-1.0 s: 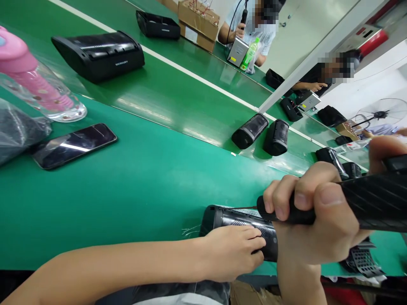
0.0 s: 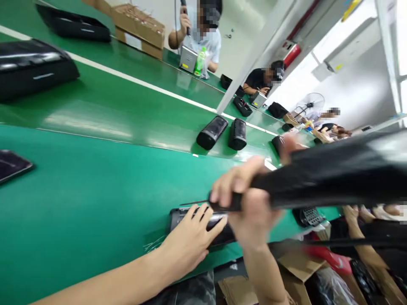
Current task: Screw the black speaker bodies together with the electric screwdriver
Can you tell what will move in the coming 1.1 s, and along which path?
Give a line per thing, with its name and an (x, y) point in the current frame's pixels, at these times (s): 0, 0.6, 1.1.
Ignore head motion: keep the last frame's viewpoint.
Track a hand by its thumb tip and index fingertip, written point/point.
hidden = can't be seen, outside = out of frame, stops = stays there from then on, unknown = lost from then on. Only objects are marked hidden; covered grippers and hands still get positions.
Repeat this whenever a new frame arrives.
left hand: (209, 244)/(226, 222) (201, 224)/(225, 208) (210, 232)/(228, 211)
right hand: (249, 195)/(270, 172) (320, 177)/(336, 177) (362, 247)/(355, 253)

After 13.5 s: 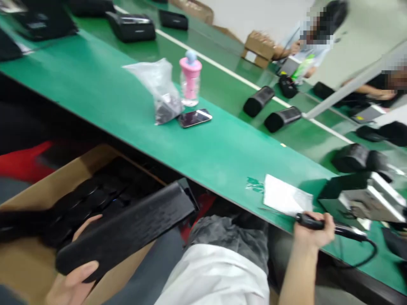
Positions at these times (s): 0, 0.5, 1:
right hand: (309, 226)/(302, 220) (359, 247)/(352, 244) (360, 248)/(349, 244)

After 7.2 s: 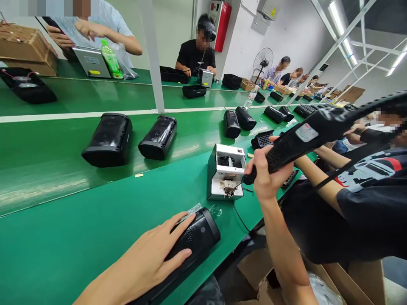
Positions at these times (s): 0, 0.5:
left hand: (185, 247)/(193, 216) (191, 254)/(203, 233)
right hand: (257, 149)/(267, 142) (260, 159)/(280, 144)

